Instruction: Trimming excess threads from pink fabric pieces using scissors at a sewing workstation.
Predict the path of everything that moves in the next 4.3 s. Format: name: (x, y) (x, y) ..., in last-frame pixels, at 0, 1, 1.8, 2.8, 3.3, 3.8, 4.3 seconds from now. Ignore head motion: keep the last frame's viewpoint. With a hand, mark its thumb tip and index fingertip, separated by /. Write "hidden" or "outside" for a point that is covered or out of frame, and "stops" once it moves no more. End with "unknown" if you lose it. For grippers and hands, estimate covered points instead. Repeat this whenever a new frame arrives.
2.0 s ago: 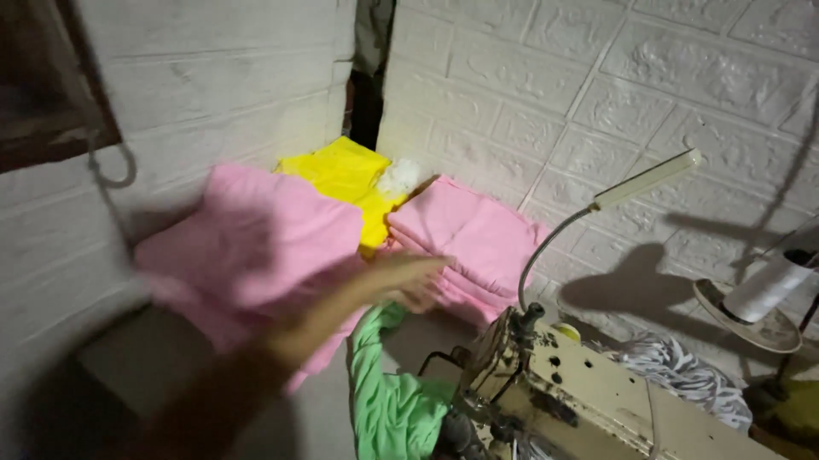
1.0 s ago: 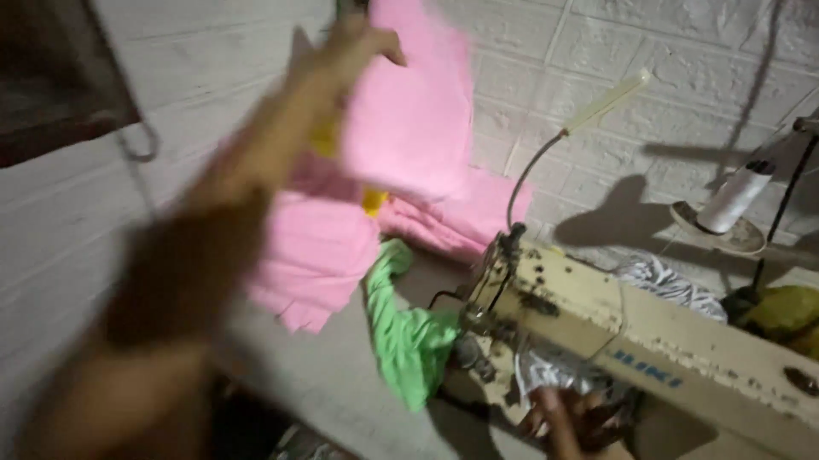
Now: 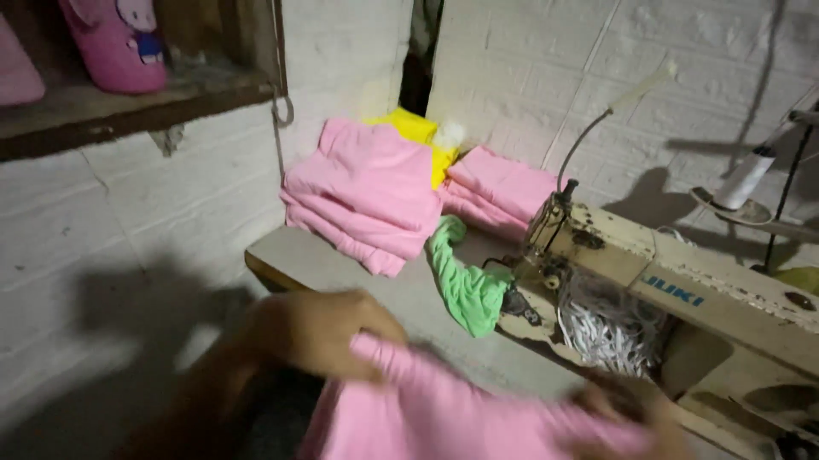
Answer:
bundle of pink fabric pieces: (454, 419) (433, 348) (398, 251) (371, 305) (421, 380) (427, 344) (422, 340)
left hand: (380, 380)/(371, 369) (349, 281)/(375, 247) (365, 203)/(352, 187) (375, 280)/(389, 231) (410, 328)/(420, 282) (385, 281)/(382, 269) (380, 285)/(374, 264)
right hand: (539, 382)/(565, 373) (487, 311)/(541, 304) (457, 262)/(467, 262) (426, 215)/(442, 228) (538, 326)/(530, 327) (483, 320)/(507, 316) (489, 373)/(506, 372)

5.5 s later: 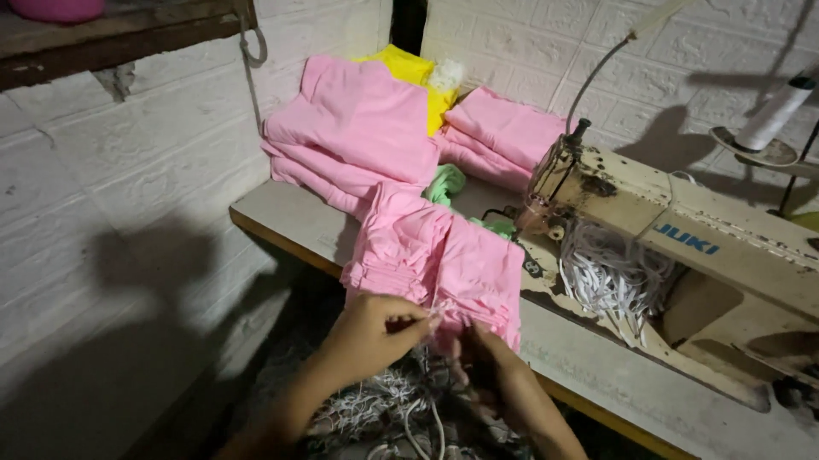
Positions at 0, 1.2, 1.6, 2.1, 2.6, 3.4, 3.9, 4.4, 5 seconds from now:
black thread snips: (475, 355) (462, 332) (466, 338) (424, 311) (428, 305) (457, 313) (453, 313) (439, 332) (430, 320)
left hand: (435, 326)/(441, 322) (426, 376)/(435, 364) (403, 274)/(398, 275) (397, 288)/(399, 284) (395, 294)/(401, 289) (406, 263)/(407, 248) (420, 270)/(417, 271) (404, 302)/(399, 311) (406, 306)/(406, 308)
right hand: (476, 318)/(461, 356) (452, 301)/(446, 342) (463, 307)/(441, 344) (418, 283)/(412, 322) (421, 280)/(412, 310) (454, 286)/(437, 319) (453, 294)/(441, 326) (430, 303)/(419, 333) (419, 297)/(416, 324)

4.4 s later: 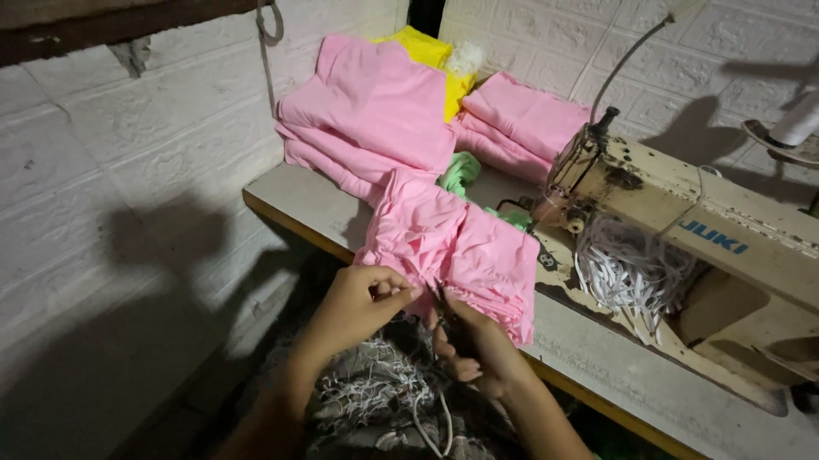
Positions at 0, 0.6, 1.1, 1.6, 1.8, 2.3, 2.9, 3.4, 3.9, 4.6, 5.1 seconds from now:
black thread snips: (453, 325) (444, 312) (462, 316) (447, 306) (463, 315) (456, 315) (475, 310) (480, 314) (457, 334) (455, 329) (462, 333)
left hand: (418, 293)/(413, 302) (420, 297)/(420, 299) (431, 309)/(428, 311) (430, 311)/(429, 314) (431, 297)/(424, 295) (431, 290)/(429, 293) (421, 285)/(425, 267) (440, 280)/(435, 264) (411, 346)/(413, 339) (410, 314)/(408, 297) (404, 289)/(410, 275)
right hand: (445, 295)/(433, 325) (434, 288)/(430, 315) (456, 292)/(450, 328) (437, 281)/(437, 313) (457, 288)/(449, 321) (448, 293)/(447, 327) (469, 284)/(460, 311) (478, 293)/(466, 318) (451, 311)/(442, 343) (453, 305)/(446, 343) (458, 311)/(445, 341)

